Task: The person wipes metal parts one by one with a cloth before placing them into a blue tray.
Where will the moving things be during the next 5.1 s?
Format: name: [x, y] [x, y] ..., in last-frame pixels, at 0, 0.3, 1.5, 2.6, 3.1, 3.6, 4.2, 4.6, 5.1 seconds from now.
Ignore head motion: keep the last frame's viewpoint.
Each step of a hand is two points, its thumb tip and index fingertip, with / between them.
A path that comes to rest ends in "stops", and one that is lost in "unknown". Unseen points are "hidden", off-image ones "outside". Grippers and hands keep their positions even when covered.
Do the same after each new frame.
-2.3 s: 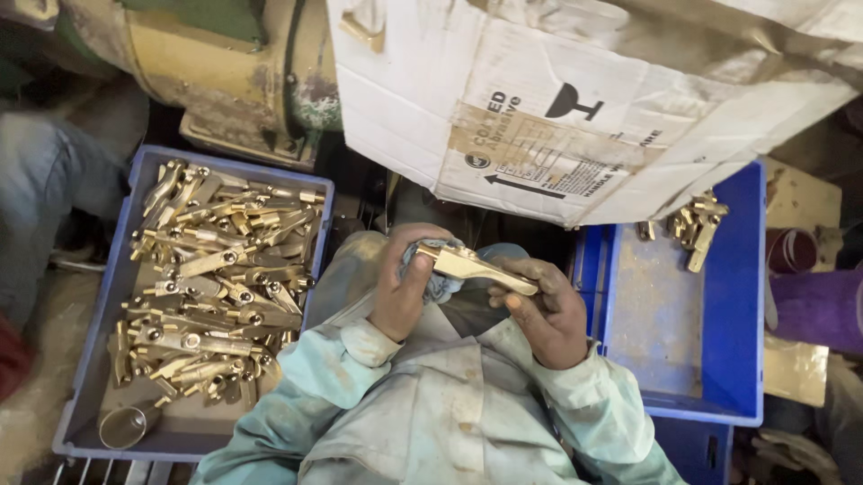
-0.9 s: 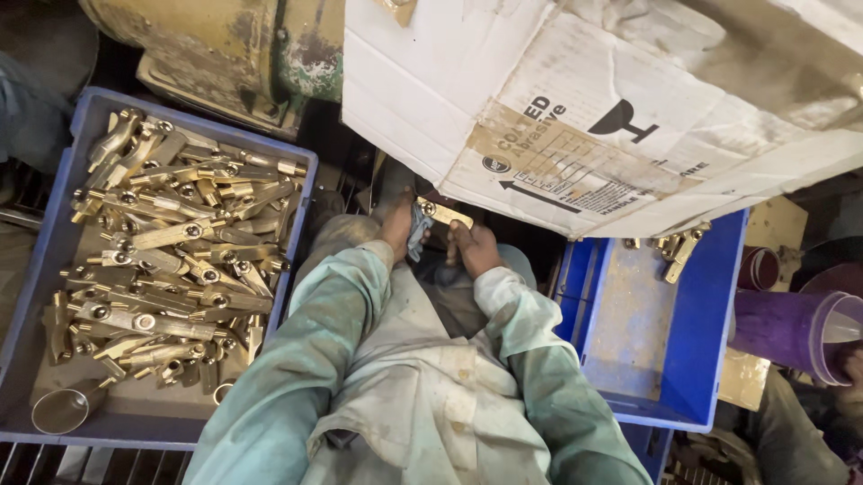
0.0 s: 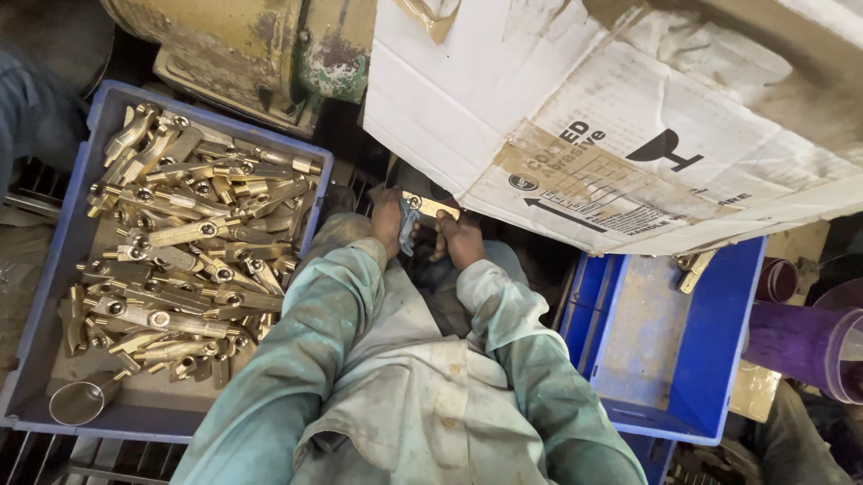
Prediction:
blue-grey cloth rag: [406, 226] [406, 227] [433, 233] [439, 295] [452, 291] [428, 226] [435, 234] [458, 274] [291, 249]
brass lever handle: [431, 206] [429, 204] [458, 219] [472, 295] [486, 305] [461, 213] [471, 216] [497, 260] [309, 212]
left hand: [398, 189]/[408, 196] [396, 190]/[410, 197] [419, 185]/[441, 205] [444, 260]/[454, 258] [467, 259]/[476, 263] [426, 183]/[443, 206] [428, 185]/[448, 209] [459, 249]/[467, 236] [277, 228]/[272, 212]
right hand: [440, 215]/[438, 229] [441, 215]/[439, 226] [467, 225]/[462, 241] [484, 345]/[477, 318] [490, 354]/[481, 330] [469, 221]/[466, 236] [474, 230]/[471, 234] [511, 281]/[511, 253] [598, 277]/[591, 268]

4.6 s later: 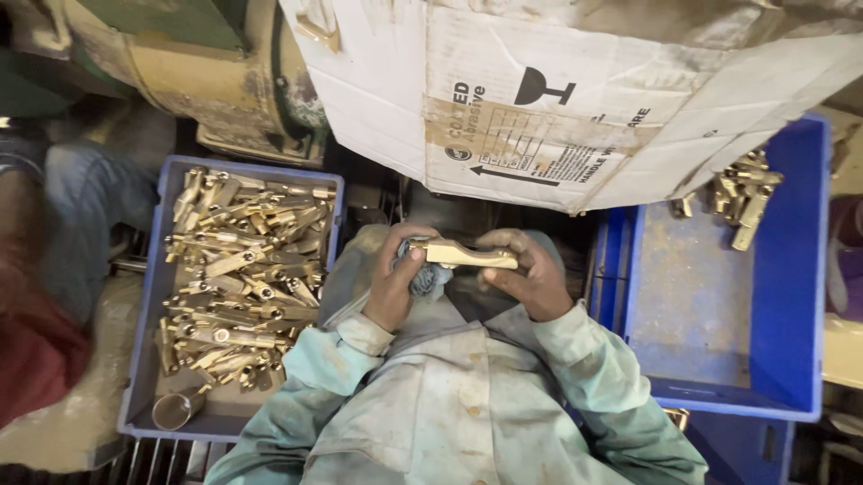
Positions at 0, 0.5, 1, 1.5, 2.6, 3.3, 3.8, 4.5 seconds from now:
blue-grey cloth rag: [425, 273] [305, 280] [301, 277] [406, 248] [423, 266] [427, 240] [421, 238] [410, 236]
brass lever handle: [465, 255] [316, 244] hidden hidden hidden hidden hidden hidden
brass lever handle: hidden hidden [723, 196] [690, 225] [469, 264] [448, 221] [441, 217] [425, 214]
left hand: [419, 250]/[430, 237] [288, 263]/[284, 250] [294, 265]/[279, 252] [414, 252]/[413, 237] [425, 235]/[444, 239] [413, 199]/[433, 217] [408, 201]/[419, 216] [393, 203]/[407, 213]
right hand: [486, 273]/[483, 245] [605, 256]/[599, 248] [711, 211]/[730, 206] [694, 221]/[682, 224] [479, 296]/[486, 286] [458, 230]/[462, 244] [451, 224]/[449, 231] [436, 218]/[437, 230]

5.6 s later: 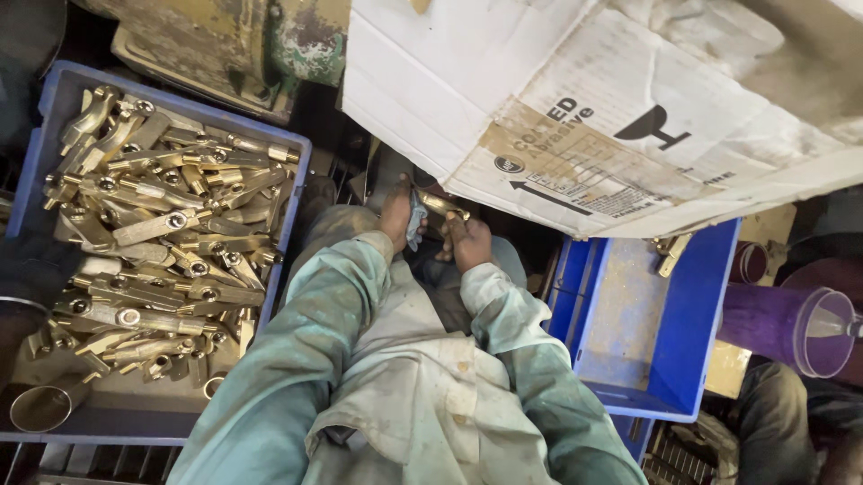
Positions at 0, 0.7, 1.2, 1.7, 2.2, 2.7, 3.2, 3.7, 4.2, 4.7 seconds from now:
blue-grey cloth rag: [415, 220] [439, 267] [440, 275] [432, 266] [395, 214] [397, 219] [417, 235] [412, 223] [399, 215] [392, 212]
brass lever handle: [441, 206] [487, 258] [490, 276] [480, 271] [424, 196] [433, 209] [455, 230] [442, 204] [426, 198] [418, 192]
left hand: [403, 175]/[420, 197] [431, 237]/[446, 219] [435, 240]/[454, 228] [433, 242]/[447, 223] [388, 180]/[395, 175] [401, 186]/[407, 187] [420, 190]/[431, 200] [406, 175]/[422, 197] [390, 174]/[401, 187] [381, 174]/[397, 188]
right hand: [451, 214]/[445, 231] [514, 286]/[511, 257] [513, 311]/[515, 273] [500, 299]/[503, 269] [447, 206]/[439, 212] [465, 213]/[456, 227] [471, 254]/[466, 258] [453, 215]/[449, 230] [436, 206]/[433, 221] [428, 202]/[426, 215]

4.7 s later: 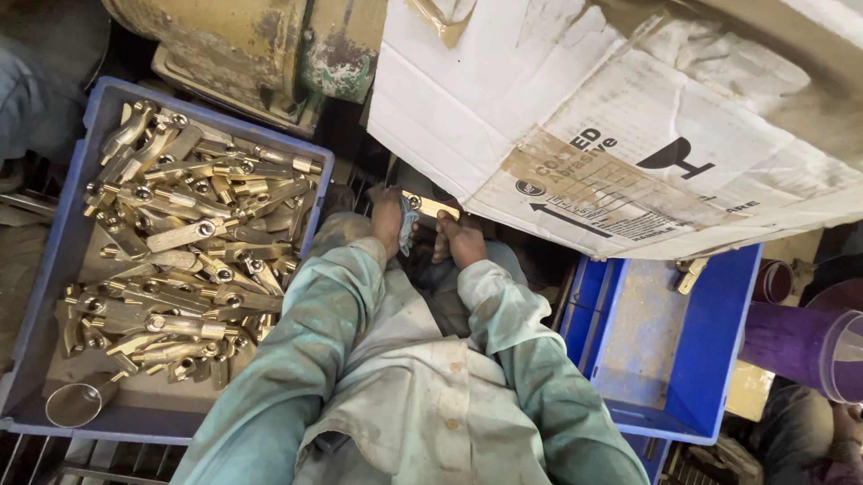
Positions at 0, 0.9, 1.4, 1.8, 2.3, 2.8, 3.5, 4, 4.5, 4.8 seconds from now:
blue-grey cloth rag: [406, 225] [426, 232] [430, 235] [454, 273] [444, 291] [190, 266] [348, 231] [444, 241] [455, 268] [435, 255]
brass lever handle: [431, 206] [453, 217] [458, 218] [485, 245] [450, 262] hidden hidden hidden [97, 246] [97, 246]
brass lever handle: hidden hidden hidden hidden hidden hidden hidden [688, 308] [502, 275] [477, 251]
left hand: [395, 187]/[411, 202] [418, 192]/[431, 207] [418, 187]/[441, 207] [445, 237]/[458, 231] [440, 268]/[448, 250] [191, 231]/[191, 227] [359, 237]/[350, 216] [454, 252]/[447, 223] [460, 238]/[474, 238] [440, 219]/[453, 232]
right hand: [441, 216]/[439, 229] [462, 226]/[456, 242] [466, 229]/[462, 245] [522, 282]/[516, 273] [514, 314]/[508, 280] [651, 288]/[647, 284] [647, 223]/[644, 226] [679, 311]/[694, 298] [517, 306]/[508, 287] [493, 280]/[487, 288]

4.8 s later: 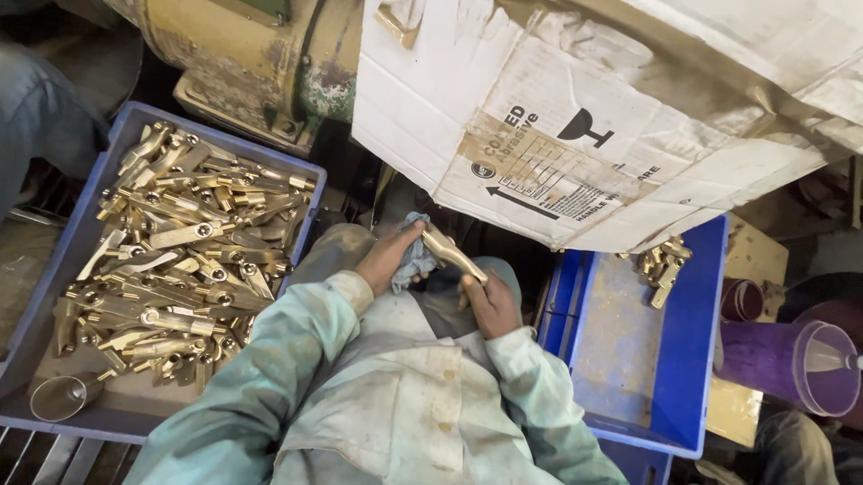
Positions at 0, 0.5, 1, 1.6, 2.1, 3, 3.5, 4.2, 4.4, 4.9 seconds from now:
blue-grey cloth rag: [414, 256] [412, 242] [409, 241] [396, 236] [396, 237] [418, 244] [429, 253] [421, 241] [416, 243] [412, 240]
brass lever handle: [452, 252] [438, 229] [431, 226] [414, 218] [414, 219] [443, 230] [470, 254] [457, 243] [449, 235] [435, 225]
left hand: [417, 223]/[430, 236] [407, 205]/[422, 229] [404, 206]/[415, 220] [386, 204]/[400, 215] [388, 206]/[400, 217] [404, 203]/[426, 225] [417, 227]/[438, 222] [423, 209]/[437, 218] [416, 204]/[431, 225] [403, 204]/[417, 221]
right hand: [466, 278]/[463, 287] [449, 241]/[446, 255] [440, 235]/[437, 249] [427, 228]/[423, 231] [427, 226]/[426, 237] [448, 237]/[443, 250] [492, 281]/[495, 255] [477, 262]/[466, 270] [457, 247]/[455, 258] [443, 232]/[438, 246]

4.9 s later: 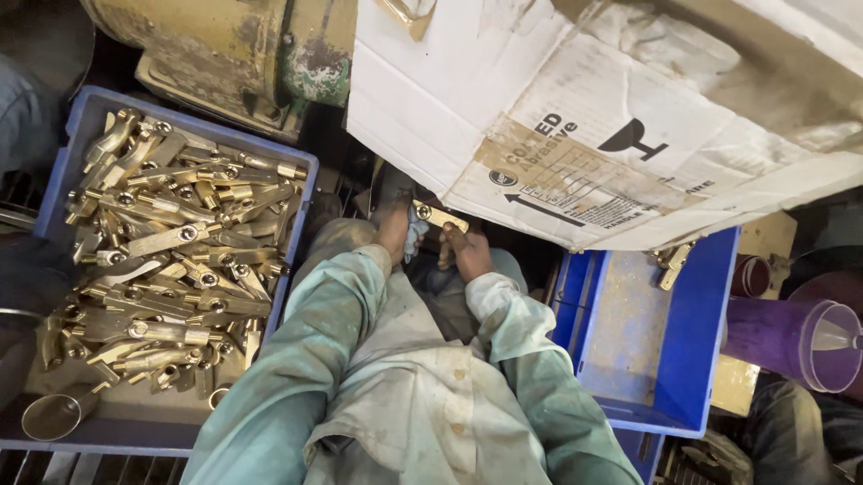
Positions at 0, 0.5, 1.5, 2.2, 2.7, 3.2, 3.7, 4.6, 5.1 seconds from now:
blue-grey cloth rag: [414, 233] [396, 224] [416, 237] [422, 234] [436, 296] [421, 308] [192, 253] [373, 233] [349, 228]
brass lever handle: [440, 217] [422, 209] [440, 218] [448, 219] [491, 284] [473, 294] hidden hidden hidden
left hand: [404, 194]/[420, 212] [386, 185]/[401, 205] [405, 197]/[420, 214] [408, 190]/[432, 219] [427, 279]/[440, 254] [418, 291]/[430, 267] [211, 243]/[194, 225] [374, 242]/[371, 222] [360, 242]/[347, 234]
right hand: [449, 225]/[443, 240] [430, 217]/[428, 231] [445, 222]/[443, 236] [455, 226]/[451, 245] [515, 303]/[514, 273] [491, 316]/[484, 273] [527, 290]/[521, 276] [652, 213]/[659, 216] [680, 268]/[667, 266]

